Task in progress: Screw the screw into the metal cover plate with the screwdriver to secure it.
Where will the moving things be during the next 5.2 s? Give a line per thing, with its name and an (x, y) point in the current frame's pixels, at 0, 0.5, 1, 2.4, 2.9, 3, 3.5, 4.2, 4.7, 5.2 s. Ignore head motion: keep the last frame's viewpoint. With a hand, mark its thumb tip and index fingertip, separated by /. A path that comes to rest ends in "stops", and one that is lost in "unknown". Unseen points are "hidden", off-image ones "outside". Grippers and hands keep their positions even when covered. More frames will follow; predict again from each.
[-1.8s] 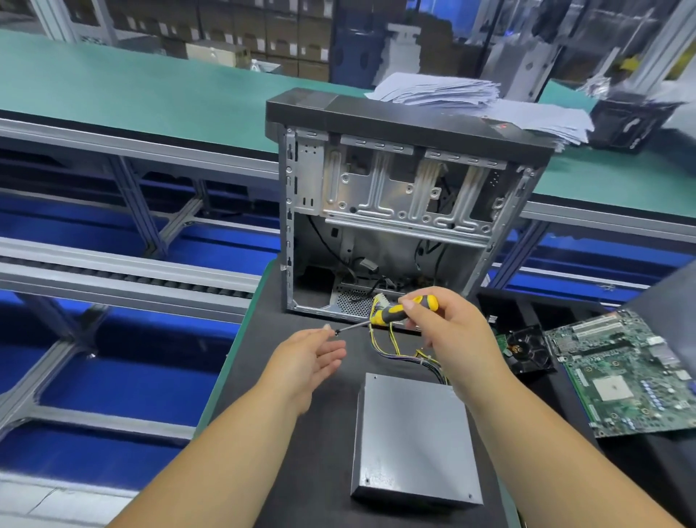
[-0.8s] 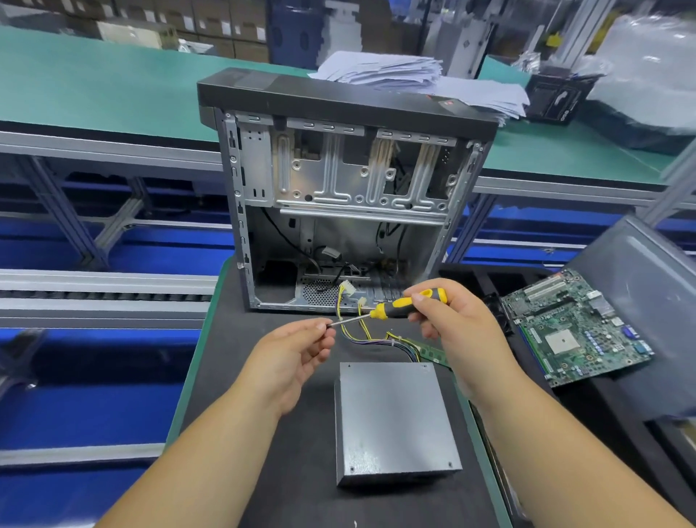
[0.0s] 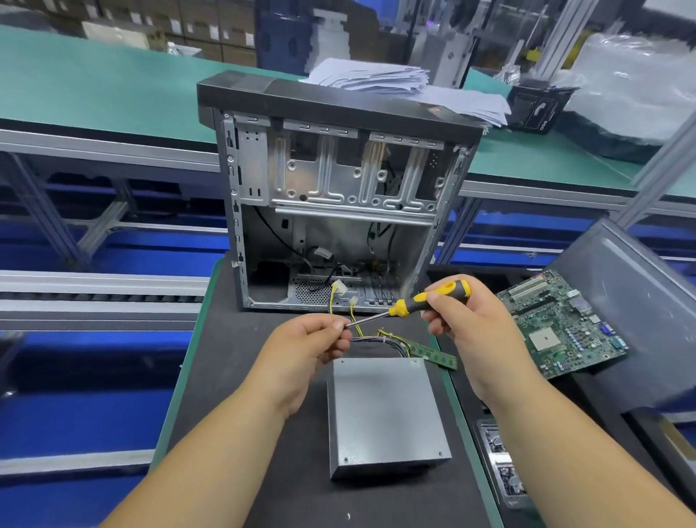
yellow and black screwdriver: (409, 306) (489, 315) (475, 328) (443, 329) (444, 332) (446, 329) (444, 336) (445, 329) stops
small black screw: (347, 326) (413, 337) (422, 355) (419, 360) (428, 362) stops
left hand: (340, 325)/(352, 326) (408, 339)/(410, 329) (428, 370)/(419, 351) (420, 362)/(418, 356) (420, 362)/(418, 357) (419, 361)/(418, 356) (420, 362)/(421, 359) (419, 360)/(417, 355) stops
right hand: (431, 296)/(426, 298) (506, 303)/(506, 310) (480, 313)/(487, 321) (436, 313)/(447, 302) (439, 309)/(449, 300) (434, 313)/(453, 298) (438, 317)/(445, 313) (432, 302)/(450, 298) (433, 302)/(448, 300) (439, 307)/(445, 303)

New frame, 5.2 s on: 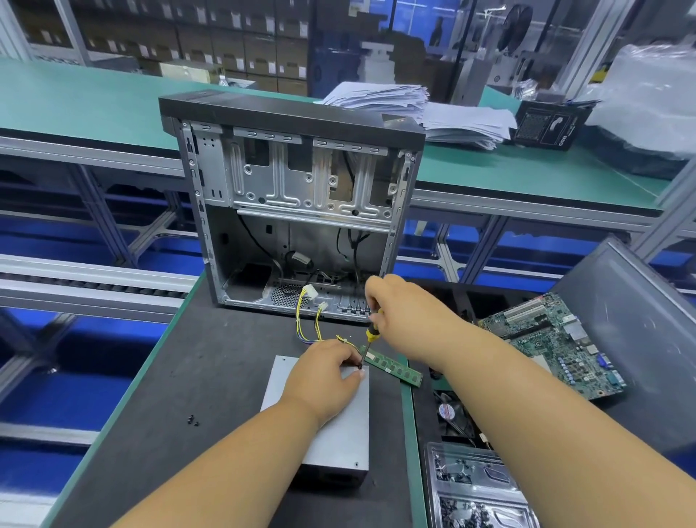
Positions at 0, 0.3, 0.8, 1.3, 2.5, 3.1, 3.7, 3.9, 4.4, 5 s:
right hand: (371, 311)/(375, 307) (364, 302)/(384, 303) (366, 299)/(382, 304) (374, 299)/(374, 301) (372, 295)/(391, 300) (363, 298)/(386, 316) (366, 318)/(381, 307) (365, 299)/(392, 306) (370, 296)/(392, 309) (365, 304)/(361, 306)

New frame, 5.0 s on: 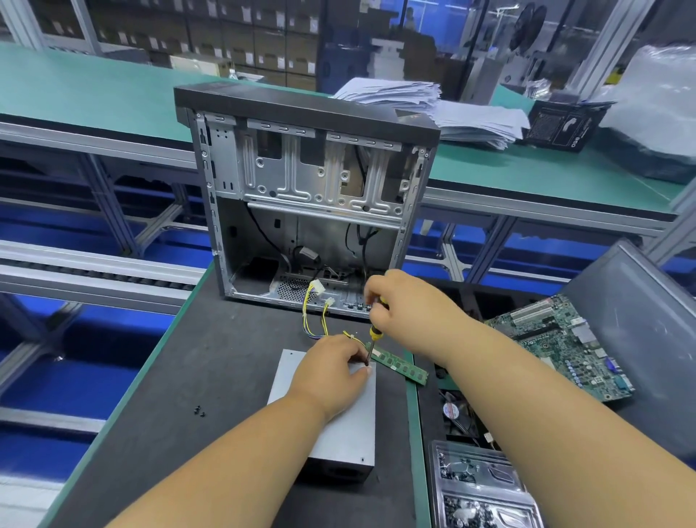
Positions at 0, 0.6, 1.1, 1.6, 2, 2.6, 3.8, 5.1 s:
yellow and black screwdriver: (376, 330) (382, 330) (384, 331) (381, 332) (381, 332) (384, 329) (336, 314) (321, 330)
left hand: (368, 363)/(368, 360) (370, 362)/(369, 357) (370, 362)/(369, 358) (370, 363)/(369, 360) (370, 364)/(370, 360) (370, 363)/(369, 358) (259, 338)/(266, 328) (246, 352)/(248, 345)
right hand: (375, 300)/(371, 302) (372, 295)/(384, 297) (378, 297)/(384, 294) (377, 297)/(390, 311) (375, 297)/(391, 309) (385, 299)/(382, 300) (353, 301)/(354, 306) (351, 314)/(345, 320)

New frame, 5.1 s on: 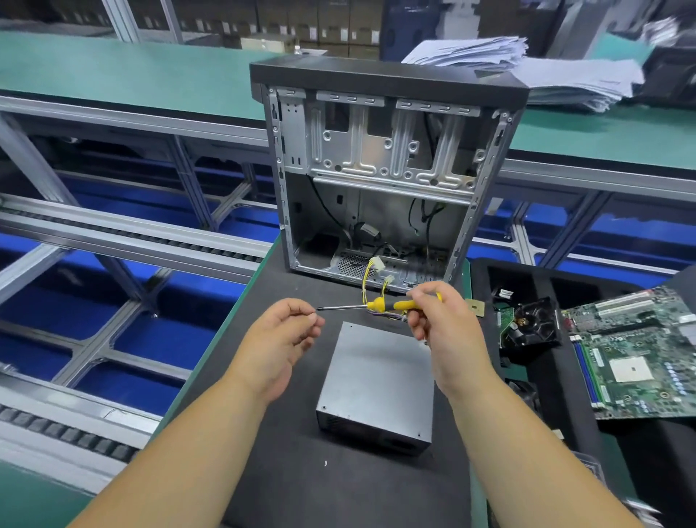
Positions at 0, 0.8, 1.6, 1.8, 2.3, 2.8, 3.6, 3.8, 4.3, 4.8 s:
yellow and black screwdriver: (383, 305) (424, 311) (407, 300) (393, 296) (386, 284) (364, 289) (355, 284) stops
small black screw: (318, 309) (356, 312) (345, 303) (337, 300) (340, 299) (351, 323) (345, 321) stops
left hand: (311, 321)/(312, 314) (348, 312)/(353, 310) (336, 307)/(342, 305) (328, 300)/(335, 302) (326, 287)/(341, 286) (351, 337)/(352, 321) stops
right hand: (414, 291)/(408, 296) (459, 300)/(452, 303) (443, 304)/(433, 296) (427, 301)/(415, 291) (411, 269)/(407, 274) (372, 273)/(374, 274) (356, 269)/(361, 268) (355, 251)/(382, 268) (348, 263)/(351, 249) (345, 254)/(354, 265)

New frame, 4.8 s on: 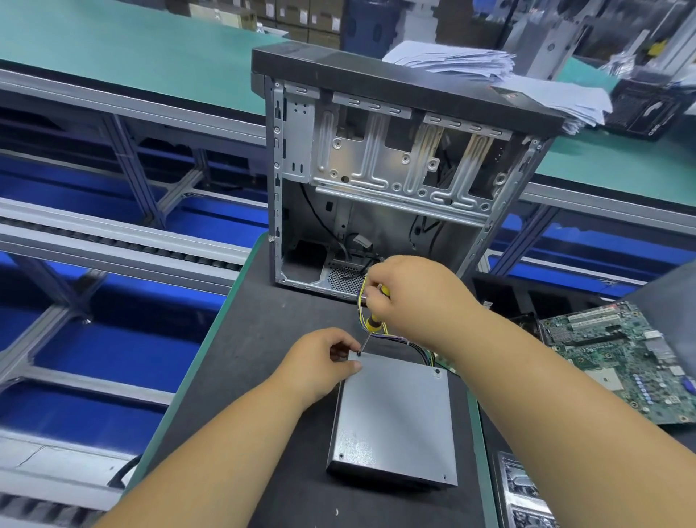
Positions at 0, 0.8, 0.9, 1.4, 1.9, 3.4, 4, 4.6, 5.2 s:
right hand: (367, 284)/(374, 294) (369, 282)/(360, 266) (365, 282)/(375, 280) (374, 291)/(375, 288) (370, 298)/(365, 266) (364, 296)/(380, 298) (375, 299)/(369, 280) (373, 297)/(370, 290) (367, 294)/(391, 299)

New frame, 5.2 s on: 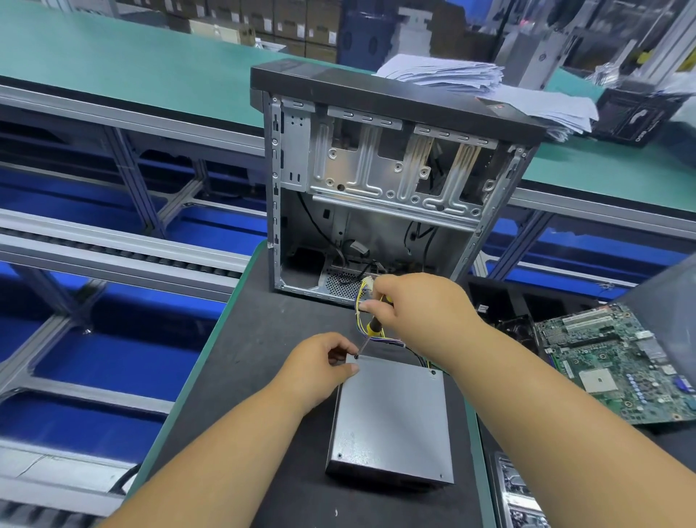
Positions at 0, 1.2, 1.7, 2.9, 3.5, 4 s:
yellow and black screwdriver: (375, 323) (368, 323) (348, 314) (471, 346) (585, 410) (570, 419)
small black screw: hidden hidden hidden (385, 352) (473, 396) (466, 406)
left hand: (356, 365)/(356, 352) (357, 365)/(358, 351) (245, 392)/(248, 390) (378, 354)/(381, 352) (467, 393)/(468, 402) (459, 405)/(465, 411)
right hand: (363, 297)/(385, 301) (362, 294)/(384, 294) (362, 292)/(366, 303) (507, 320)/(505, 335) (625, 388)/(623, 403) (608, 402)/(606, 414)

